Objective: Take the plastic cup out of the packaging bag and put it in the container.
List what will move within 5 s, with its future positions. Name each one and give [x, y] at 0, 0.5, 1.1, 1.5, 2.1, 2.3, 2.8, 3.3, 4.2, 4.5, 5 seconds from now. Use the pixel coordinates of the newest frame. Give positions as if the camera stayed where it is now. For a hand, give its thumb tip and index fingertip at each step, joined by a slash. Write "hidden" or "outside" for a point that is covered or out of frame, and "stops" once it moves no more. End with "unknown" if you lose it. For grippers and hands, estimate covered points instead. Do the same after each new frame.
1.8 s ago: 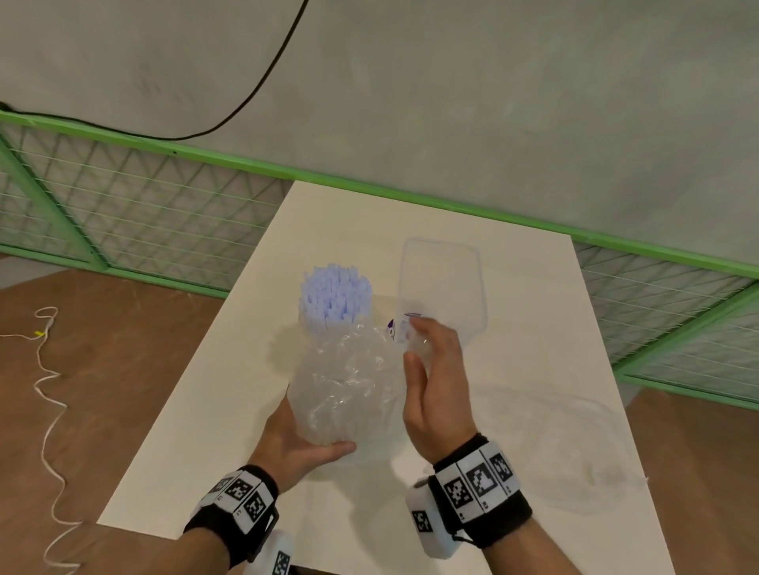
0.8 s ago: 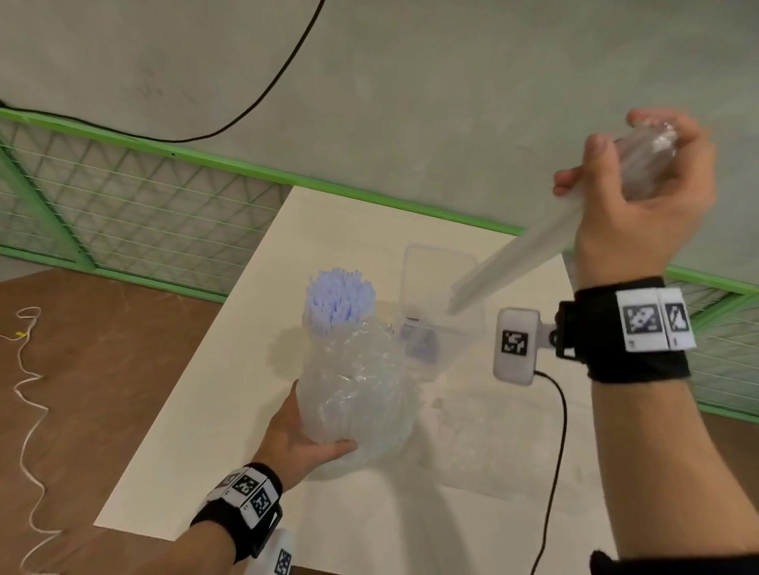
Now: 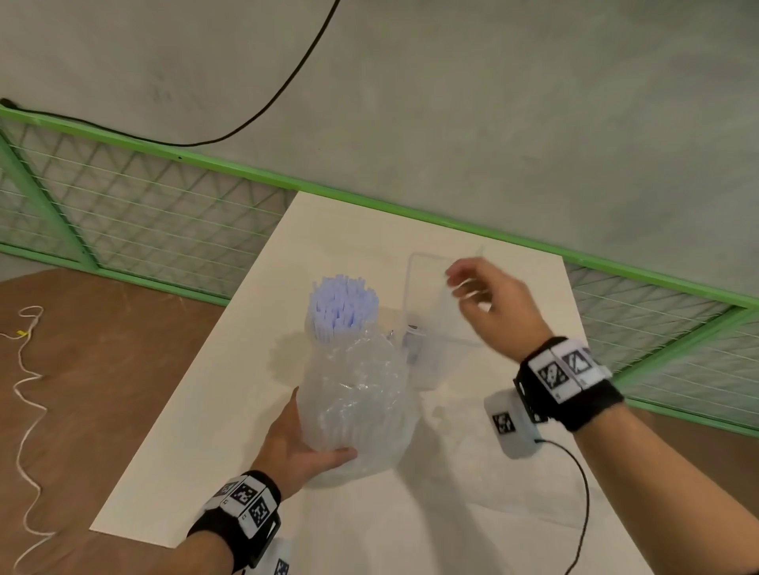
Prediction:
bunch of clear plastic straws: hidden hidden [394, 377] [394, 376] [394, 376] [392, 377] [400, 367] [405, 345] [442, 314] [431, 313] [431, 313]
right hand: [467, 300]/[450, 272] [400, 388]/[395, 351] [394, 369]/[394, 349] [393, 367]/[390, 349] [390, 367]/[396, 349] [388, 362]/[383, 342] [400, 337]/[391, 320] [403, 301]/[408, 275] [455, 276]/[456, 249] [424, 304]/[425, 234] [446, 277]/[424, 247]

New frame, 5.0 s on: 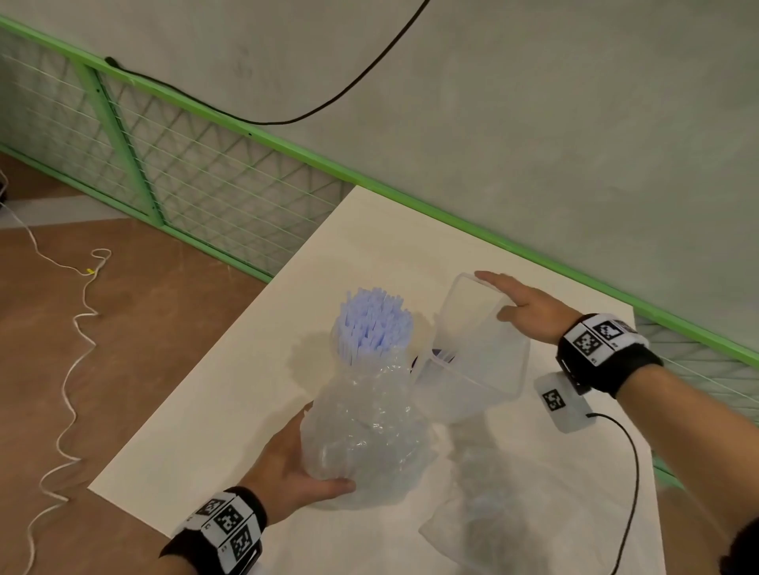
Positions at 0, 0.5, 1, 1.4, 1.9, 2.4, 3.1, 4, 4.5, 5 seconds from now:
bunch of clear plastic straws: hidden hidden hidden hidden hidden hidden [404, 437] [404, 435] [405, 432] [430, 428]
right hand: [495, 312]/[476, 273] [471, 319]/[472, 282] [486, 365]/[474, 270] [469, 345]/[476, 275] [466, 342]/[472, 282] [412, 480]/[411, 387] [399, 448]/[398, 416] [403, 420]/[408, 404] [403, 416]/[406, 397] [441, 388]/[456, 372]

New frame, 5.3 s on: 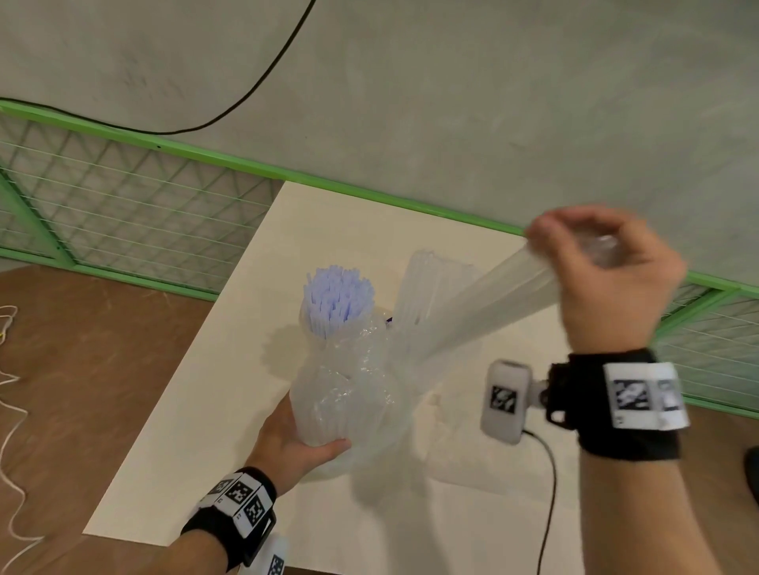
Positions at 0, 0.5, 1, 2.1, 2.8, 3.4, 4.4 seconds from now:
bunch of clear plastic straws: [496, 301] [444, 318] [429, 308] hidden hidden hidden hidden
bunch of clear plastic straws: hidden hidden hidden hidden [387, 373] [382, 380] [487, 283]
right hand: [541, 219]/[556, 216] [456, 271]/[453, 249] [431, 302]/[426, 236] [382, 364]/[367, 312] [381, 362]/[376, 344] [382, 351]/[374, 346] [528, 198]/[545, 182]

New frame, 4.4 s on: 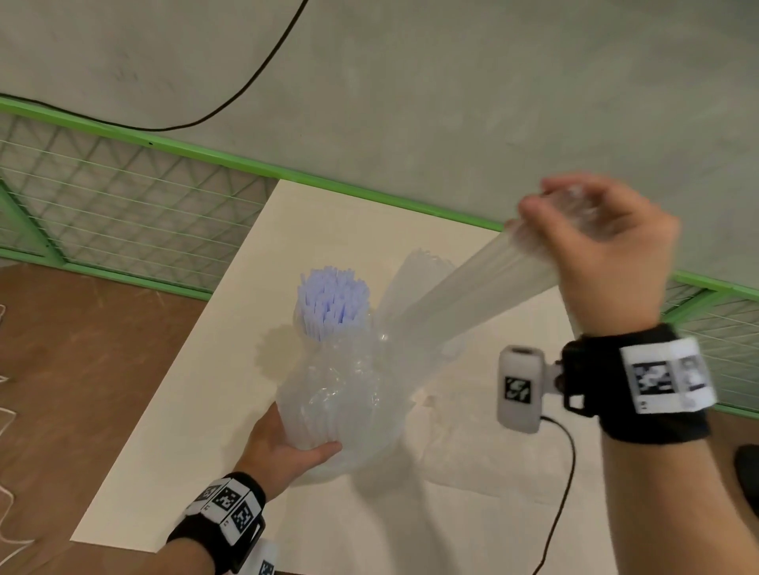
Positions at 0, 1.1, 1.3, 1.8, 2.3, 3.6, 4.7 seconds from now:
clear plastic packaging bag of straws: [340, 409] [342, 408] [341, 409] [340, 409] [337, 411] [323, 420] [336, 416]
bunch of clear plastic straws: [484, 287] [414, 316] [417, 314] [417, 314] [420, 311] hidden hidden
bunch of clear plastic straws: hidden hidden hidden hidden hidden [369, 393] [389, 375]
right hand: [526, 200]/[543, 184] [423, 321]/[423, 265] [417, 317]/[425, 257] [425, 298]/[429, 251] [437, 280]/[423, 250] [357, 387]/[356, 361] [381, 341]/[390, 324]

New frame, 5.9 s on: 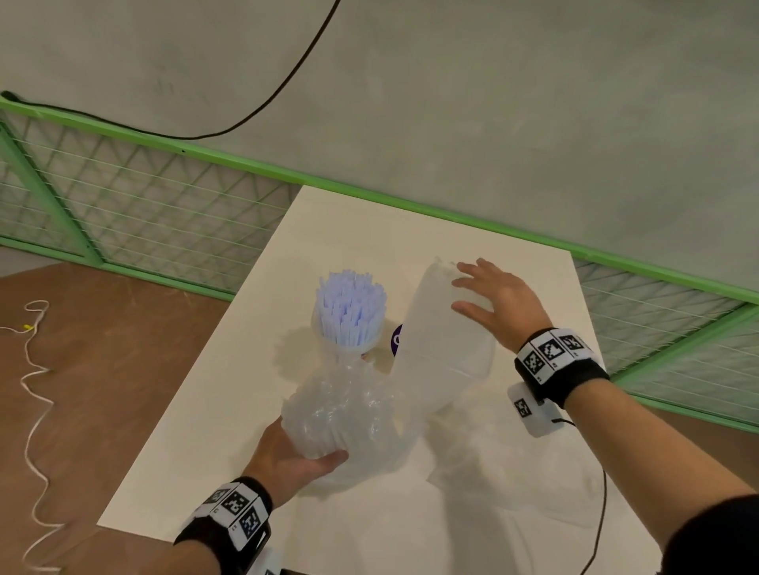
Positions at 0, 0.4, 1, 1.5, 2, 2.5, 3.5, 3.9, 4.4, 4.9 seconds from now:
clear plastic packaging bag of straws: [349, 421] [347, 420] [351, 420] [353, 421] [343, 410] [337, 411] [342, 413] stops
bunch of clear plastic straws: hidden hidden hidden hidden hidden [390, 423] [406, 408] [424, 396] [417, 389] [410, 390]
right hand: [455, 305]/[454, 284] [444, 329]/[453, 256] [431, 303]/[443, 257] [479, 351]/[430, 330] [370, 430]/[389, 378] [380, 416]/[386, 400] [401, 383]/[412, 364] [429, 349]/[463, 327] [418, 351]/[444, 338] [410, 358]/[415, 321]

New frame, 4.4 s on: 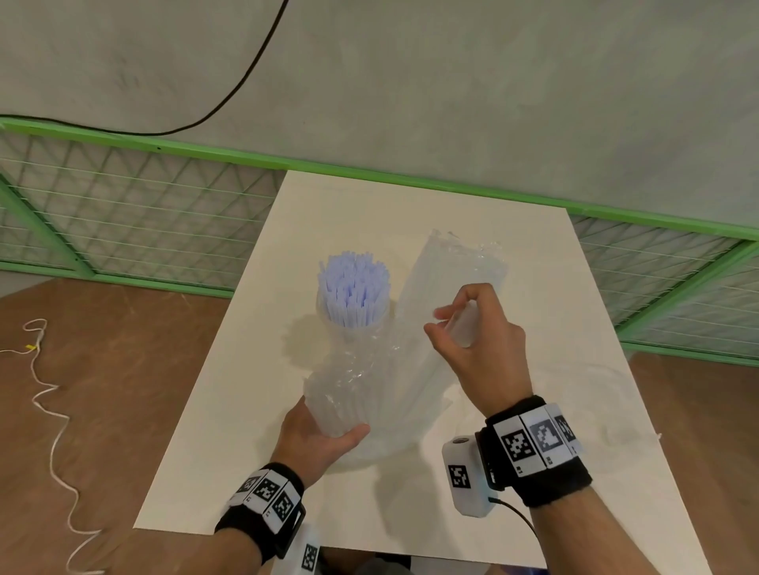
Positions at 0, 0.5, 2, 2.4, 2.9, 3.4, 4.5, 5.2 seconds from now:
clear plastic packaging bag of straws: [363, 395] [363, 395] [361, 398] [361, 397] [360, 397] [360, 398] [347, 407] [347, 404]
bunch of clear plastic straws: [432, 362] [425, 363] [458, 306] [450, 308] hidden hidden hidden hidden
right hand: [428, 324]/[453, 308] [422, 331]/[423, 295] [459, 256]/[467, 212] [450, 299]/[442, 253] [422, 277]/[428, 238] [442, 293]/[436, 266] [369, 365]/[374, 344] [372, 357]/[362, 325]

